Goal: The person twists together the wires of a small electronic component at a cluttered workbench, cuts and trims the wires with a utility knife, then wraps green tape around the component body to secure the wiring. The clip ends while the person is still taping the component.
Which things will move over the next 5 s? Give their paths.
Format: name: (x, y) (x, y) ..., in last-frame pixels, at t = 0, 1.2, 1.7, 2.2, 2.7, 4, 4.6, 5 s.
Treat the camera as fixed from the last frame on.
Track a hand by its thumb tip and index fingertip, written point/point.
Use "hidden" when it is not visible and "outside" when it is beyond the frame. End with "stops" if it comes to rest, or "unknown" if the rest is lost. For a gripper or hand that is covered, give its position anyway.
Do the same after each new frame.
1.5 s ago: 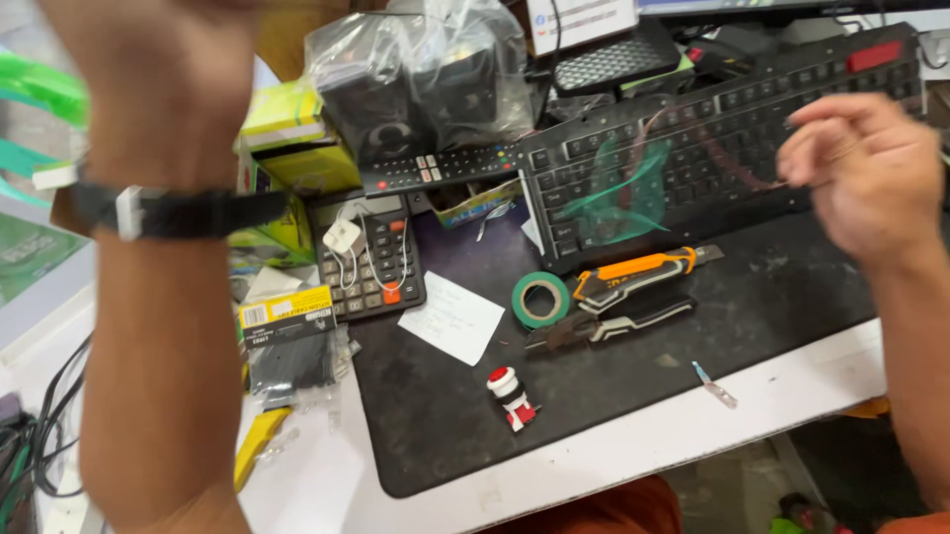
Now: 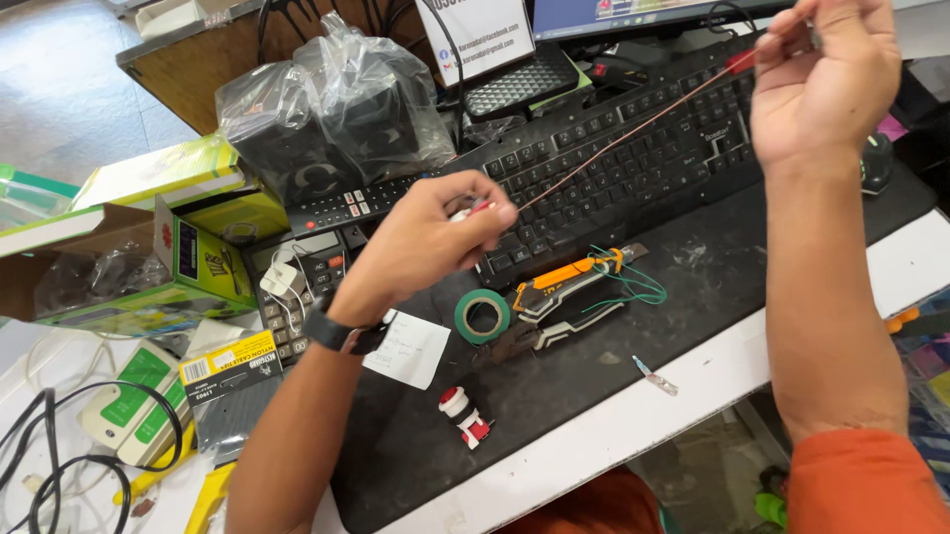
white and black push-button switch: (475, 214) (503, 187) (502, 217) (469, 267) (435, 254) (461, 249) (420, 271) (426, 278)
thin reddish-brown wire: (631, 133) (560, 246) (553, 255) (535, 258) (509, 247) (527, 248) (504, 257) (493, 273)
left hand: (511, 212)/(504, 223) (508, 205)/(524, 142) (494, 230)/(524, 185) (511, 264)/(495, 247) (490, 250)/(480, 247) (483, 283)/(475, 212) (473, 276)/(476, 258) (472, 285)/(476, 266)
right hand: outside (576, 211)/(582, 194) (564, 226)/(563, 220) (544, 245)/(545, 240) (523, 252)/(520, 240) (546, 253)/(546, 251) (525, 260)/(527, 247) (495, 276)/(505, 257)

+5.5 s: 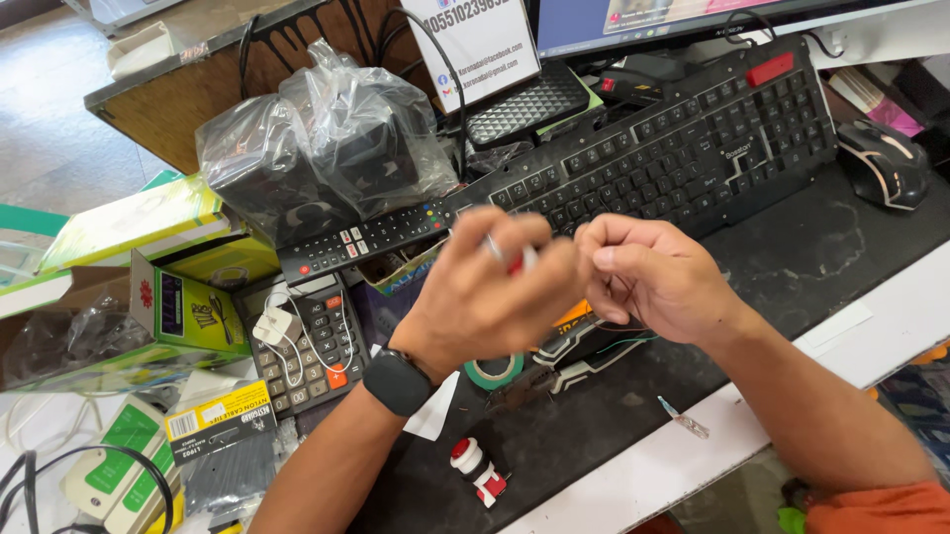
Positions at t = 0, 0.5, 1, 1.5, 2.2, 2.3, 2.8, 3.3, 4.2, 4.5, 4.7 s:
white and black push-button switch: (520, 261) (515, 263) (460, 228) (522, 217) (526, 223) (528, 222) (508, 208) (519, 216) (548, 245) stops
thin reddish-brown wire: (571, 236) (565, 229) (559, 222) (576, 224) (586, 225) (587, 225) (581, 213) (583, 221) (585, 239) (579, 243) (580, 247)
left hand: (567, 276)/(573, 261) (560, 265)/(554, 257) (530, 222)/(527, 228) (530, 254)/(521, 188) (536, 244)/(530, 201) (534, 237)/(540, 198) (534, 237)/(567, 208) (533, 246)/(575, 218) (552, 249)/(568, 212) stops
right hand: (598, 252)/(588, 260) (580, 251)/(584, 247) (579, 253)/(569, 244) (589, 244)/(584, 252) (594, 242)/(589, 247) (593, 243)/(587, 247) (593, 245)/(590, 212) (602, 239)/(593, 219) (595, 244)/(588, 231) (582, 258)/(588, 239) (565, 274)/(591, 243)

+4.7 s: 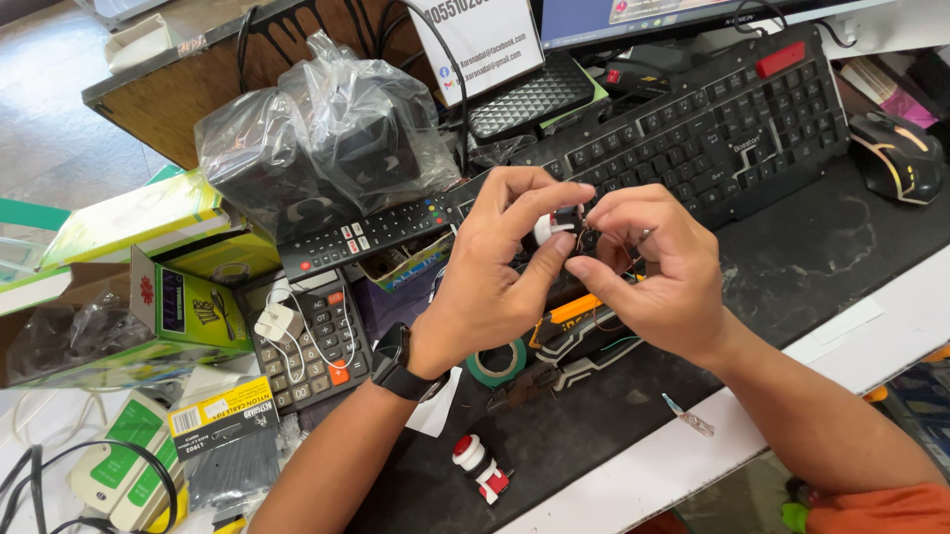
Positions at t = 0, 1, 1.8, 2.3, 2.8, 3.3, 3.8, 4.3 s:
white and black push-button switch: (558, 225) (556, 233) (557, 238) (557, 236) (552, 230) (553, 236) (546, 243) (561, 254)
thin reddish-brown wire: (591, 233) (591, 232) (594, 240) (595, 238) (588, 233) (589, 237) (601, 260) (612, 282)
left hand: (564, 241)/(580, 196) (564, 239)/(578, 204) (572, 248)/(574, 221) (572, 245)/(575, 218) (566, 238)/(569, 215) (567, 244)/(569, 220) (572, 292)/(606, 263) (552, 263)/(583, 240)
right hand: (576, 260)/(602, 230) (598, 241)/(603, 232) (601, 242)/(619, 246) (606, 238)/(611, 222) (598, 236)/(602, 222) (602, 231)/(608, 225) (610, 236)/(599, 252) (607, 234)/(594, 243)

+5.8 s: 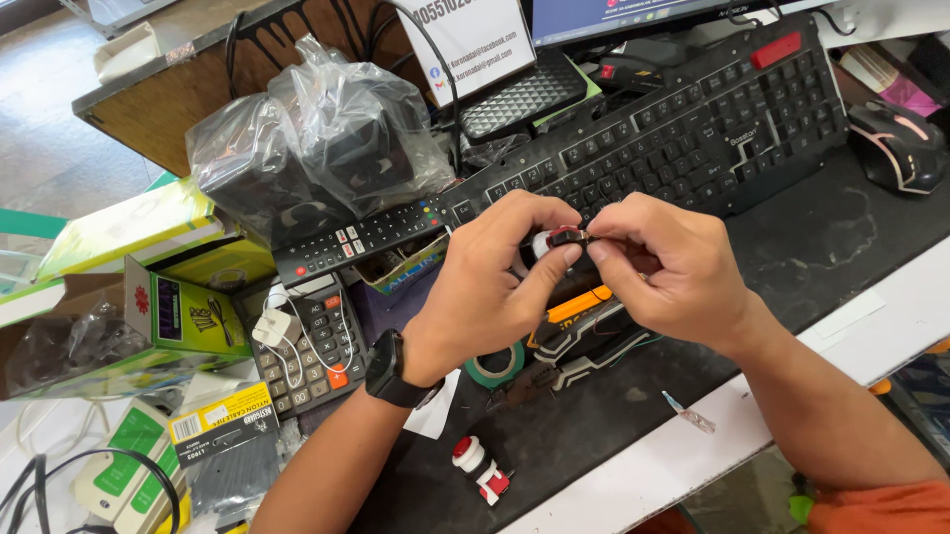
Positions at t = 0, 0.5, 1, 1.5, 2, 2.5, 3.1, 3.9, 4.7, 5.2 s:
left hand: (572, 253)/(571, 219) (552, 268)/(590, 241) (562, 251)/(567, 219) (567, 255)/(570, 216) (561, 274)/(588, 239) (563, 256)/(586, 232) (575, 255)/(582, 224) (577, 255)/(582, 224) (575, 255)/(577, 219) (576, 249)/(581, 217)
right hand: (599, 243)/(603, 227) (601, 241)/(596, 249) (585, 265)/(591, 239) (593, 249)/(598, 234) (611, 241)/(611, 225) (605, 234)/(608, 230) (605, 246)/(612, 233) (606, 233)/(614, 220) (610, 240)/(610, 233) (611, 244)/(621, 212)

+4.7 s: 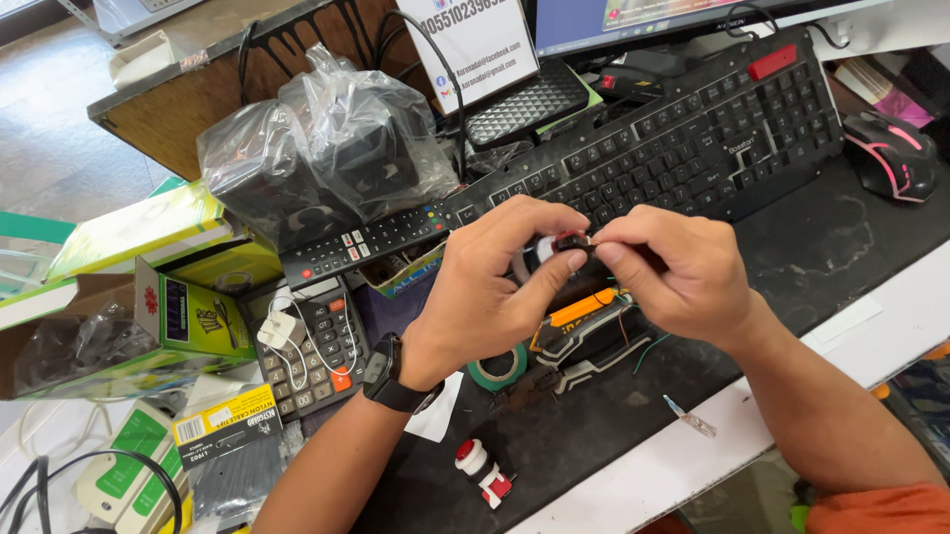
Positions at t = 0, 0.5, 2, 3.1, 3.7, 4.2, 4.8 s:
white and black push-button switch: (561, 245) (564, 243) (535, 220) (530, 208) (565, 239) (473, 294) (459, 316)
thin reddish-brown wire: (595, 242) (607, 239) hidden hidden hidden (667, 266) (608, 266)
left hand: (574, 262)/(577, 226) (576, 255)/(581, 223) (560, 260)/(590, 241) (552, 250)/(574, 231) (561, 248)/(577, 226) (468, 300)/(467, 275) (453, 325)/(452, 303)
right hand: (609, 246)/(610, 240) (610, 251)/(620, 219) (612, 242)/(611, 248) (598, 234)/(595, 229) (591, 234)/(595, 225) (559, 319)/(536, 262) (579, 286)/(573, 270)

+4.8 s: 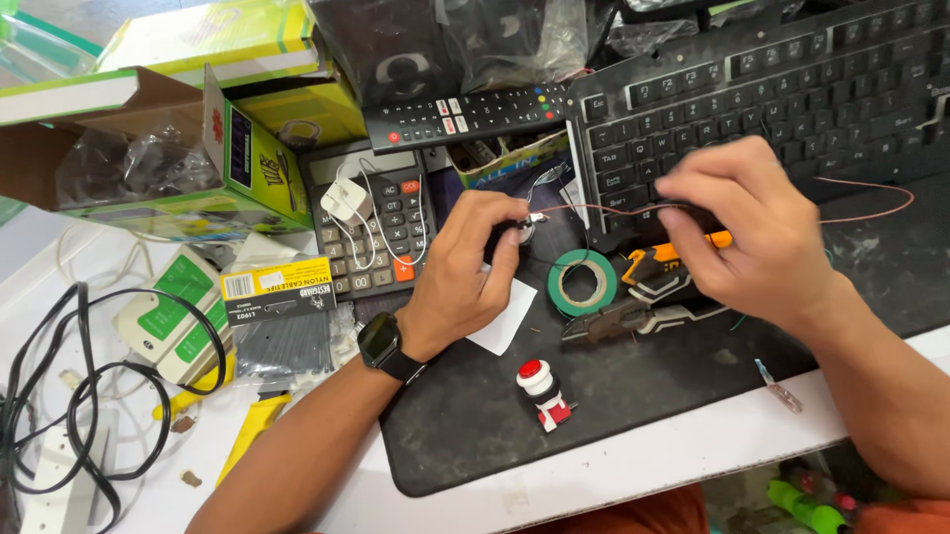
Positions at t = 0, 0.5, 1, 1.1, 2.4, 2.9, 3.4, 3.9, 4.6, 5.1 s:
white and black push-button switch: (522, 225) (565, 273) (533, 265) (531, 262) (513, 216) stops
thin reddish-brown wire: (698, 206) (736, 224) (690, 223) (669, 217) (702, 58) stops
left hand: (512, 234)/(518, 210) (537, 268)/(533, 252) (501, 246)/(498, 235) (501, 247)/(494, 233) (536, 315)/(567, 291) (555, 310)/(570, 288) (555, 301)/(566, 269) (547, 302)/(557, 273) (556, 333)/(567, 288) (551, 332)/(557, 301)
right hand: (664, 220)/(666, 200) (588, 324)/(575, 243) (589, 310)/(588, 288) (596, 298)/(597, 282) (630, 291)/(623, 278) (642, 297)/(616, 257) (613, 326)/(591, 287) (608, 318)/(598, 292) (618, 259)/(624, 262) (627, 254)/(625, 257)

